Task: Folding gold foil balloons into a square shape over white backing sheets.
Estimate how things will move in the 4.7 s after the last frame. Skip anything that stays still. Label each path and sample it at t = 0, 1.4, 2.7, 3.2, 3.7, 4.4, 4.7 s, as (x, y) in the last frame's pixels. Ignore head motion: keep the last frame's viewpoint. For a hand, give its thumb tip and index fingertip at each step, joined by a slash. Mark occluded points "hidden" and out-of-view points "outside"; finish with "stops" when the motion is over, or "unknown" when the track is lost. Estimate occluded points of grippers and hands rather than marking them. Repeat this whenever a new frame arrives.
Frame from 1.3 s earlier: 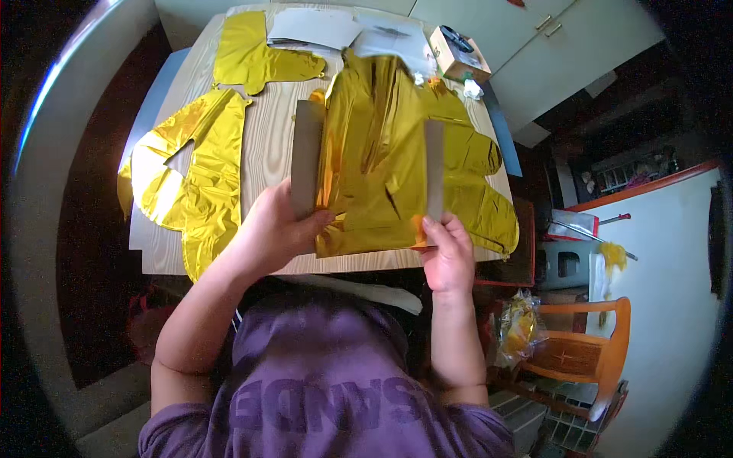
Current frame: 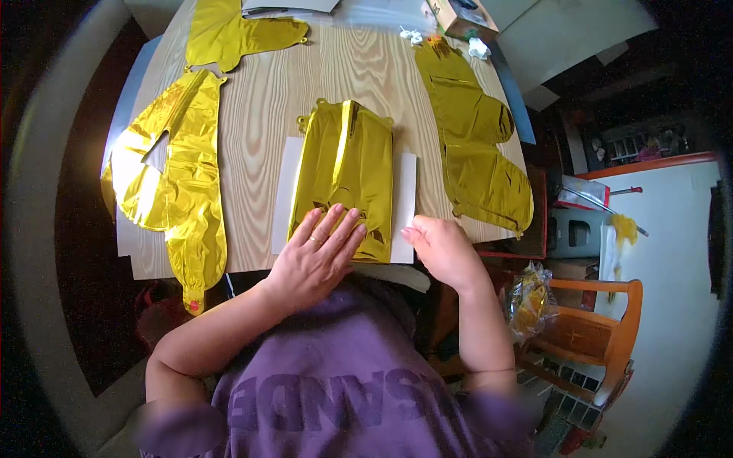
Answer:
gold foil balloon: (346, 181) (345, 182) (338, 170) (334, 161) (344, 169) (333, 179) (334, 180)
white backing sheet: (403, 204) (288, 196) (396, 180) (396, 170) (397, 173) (395, 191) (397, 196)
left hand: (344, 266)/(361, 226) (293, 270)/(298, 224) (290, 225)/(301, 214) (371, 242)/(400, 207) (345, 177)/(354, 118) (339, 275)/(348, 223) (338, 265)/(357, 223)
right hand: (402, 230)/(417, 239) (324, 269)/(325, 242) (312, 276)/(304, 252) (310, 282)/(301, 252) (311, 287)/(304, 251) (398, 259)/(396, 225) (407, 253)/(396, 232)

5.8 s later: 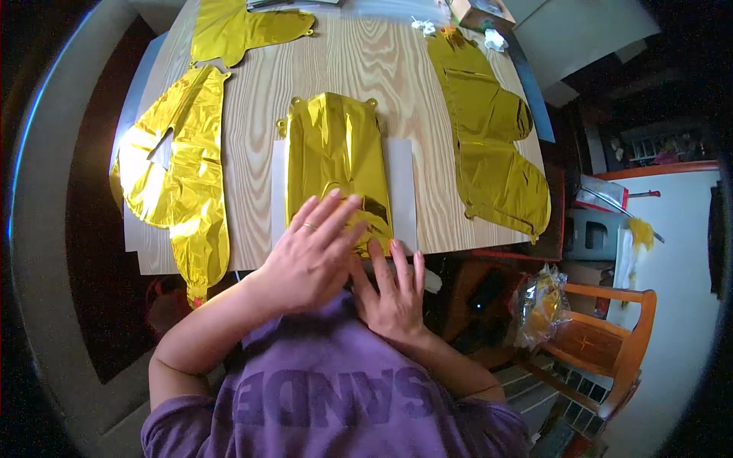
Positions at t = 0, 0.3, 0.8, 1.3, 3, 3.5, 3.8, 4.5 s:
gold foil balloon: (337, 174) (336, 170) (339, 178) (338, 174) (346, 185) stops
white backing sheet: (401, 195) (401, 195) (401, 195) (401, 195) (414, 217) (295, 213) stops
left hand: (347, 263)/(359, 216) (367, 239)/(393, 190) (352, 104)/(360, 57) (350, 268)/(354, 207) (319, 287)/(321, 236) (313, 282)/(311, 233) (291, 258)/(294, 236) (316, 242)/(295, 199)
right hand: (357, 287)/(354, 262) (358, 284)/(352, 257) (362, 280)/(355, 254) (412, 181)/(419, 142) (421, 260)/(426, 265) (404, 244)/(407, 251) (413, 245)/(415, 256) (411, 235)/(405, 247)

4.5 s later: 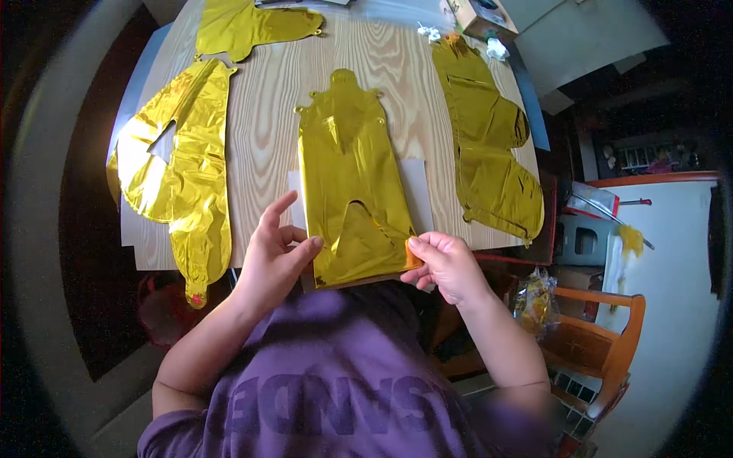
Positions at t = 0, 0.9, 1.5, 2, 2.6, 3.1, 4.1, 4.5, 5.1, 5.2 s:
gold foil balloon: (352, 185) (360, 176) (363, 176) (353, 170) (349, 173) (353, 172) (346, 171) (349, 165) (352, 170) (352, 164)
left hand: (320, 241)/(298, 198) (340, 278)/(346, 272) (326, 266)/(328, 274) (325, 258)/(332, 266) (322, 267)/(317, 272) (321, 262)/(312, 266) (327, 292)/(353, 251) (384, 256)/(402, 224) (369, 192)/(388, 168) (373, 249)/(397, 216)
right hand: (411, 237)/(405, 248) (415, 235)/(408, 245) (419, 236)/(411, 247) (414, 225)/(423, 211) (411, 231)/(415, 220) stops

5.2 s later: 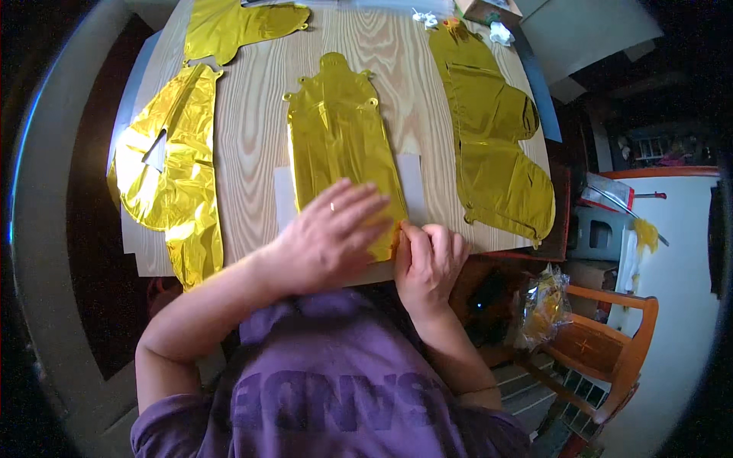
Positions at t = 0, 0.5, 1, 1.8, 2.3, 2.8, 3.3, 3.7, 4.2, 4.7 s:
left hand: (366, 254)/(390, 219) (358, 280)/(391, 256) (325, 290)/(349, 262) (315, 300)/(324, 270) (321, 302)/(326, 274) (295, 296)/(302, 275) (302, 281)/(308, 266) (297, 292)/(304, 276) (294, 174)/(300, 159) (378, 203)/(406, 164)
right hand: (404, 235)/(406, 224) (403, 236)/(406, 225) (402, 236)/(405, 223) (367, 283)/(358, 253) (366, 284)/(347, 253) (367, 284)/(346, 254) (369, 285)/(345, 256) (367, 286)/(335, 259) (363, 286)/(334, 258) (358, 284)/(334, 255)

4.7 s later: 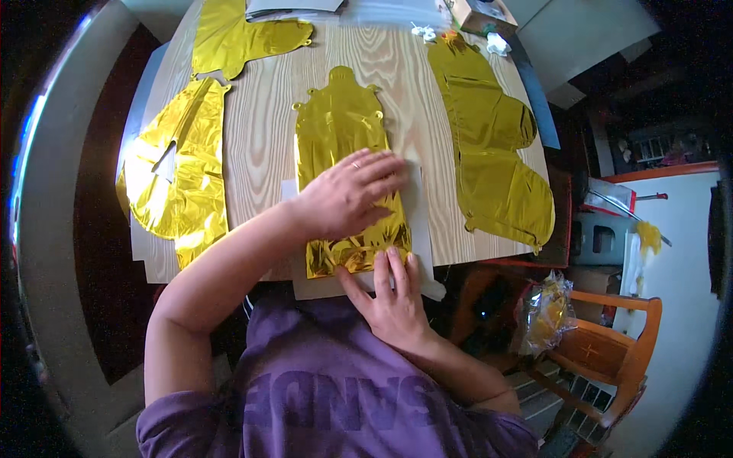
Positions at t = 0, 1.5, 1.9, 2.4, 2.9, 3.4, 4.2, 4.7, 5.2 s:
left hand: (381, 214)/(408, 176) (321, 269)/(330, 249) (295, 273)/(277, 218) (317, 240)/(293, 199) (317, 241)/(289, 188) (321, 241)/(286, 187) (316, 247)/(281, 183) (311, 246)/(275, 185) (302, 234)/(274, 189)
right hand: (363, 291)/(340, 263) (379, 256)/(378, 237) (392, 264)/(386, 250) (421, 258)/(427, 246) (405, 246)/(406, 262) (402, 249)/(403, 261) (401, 263)/(407, 242) (402, 266)/(405, 246) (400, 258)/(399, 253)

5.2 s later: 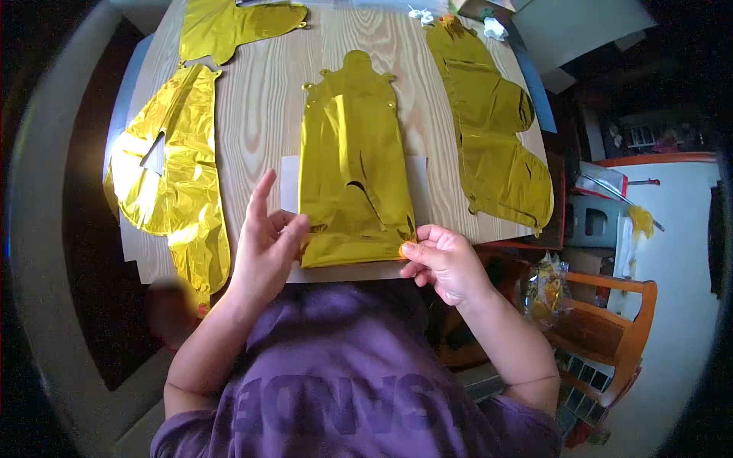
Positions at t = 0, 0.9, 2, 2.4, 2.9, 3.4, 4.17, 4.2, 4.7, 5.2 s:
left hand: (303, 222)/(271, 176) (315, 253)/(292, 167) (312, 266)/(304, 223) (323, 279)/(343, 251) (315, 274)/(328, 252) (312, 271)/(303, 250) (315, 265)/(315, 262) (315, 266)/(316, 264) (316, 254)/(316, 259) (323, 252)/(319, 260)
right hand: (405, 243)/(403, 238) (414, 240)/(414, 230) (413, 247)/(428, 218) (413, 247)/(421, 224) stops

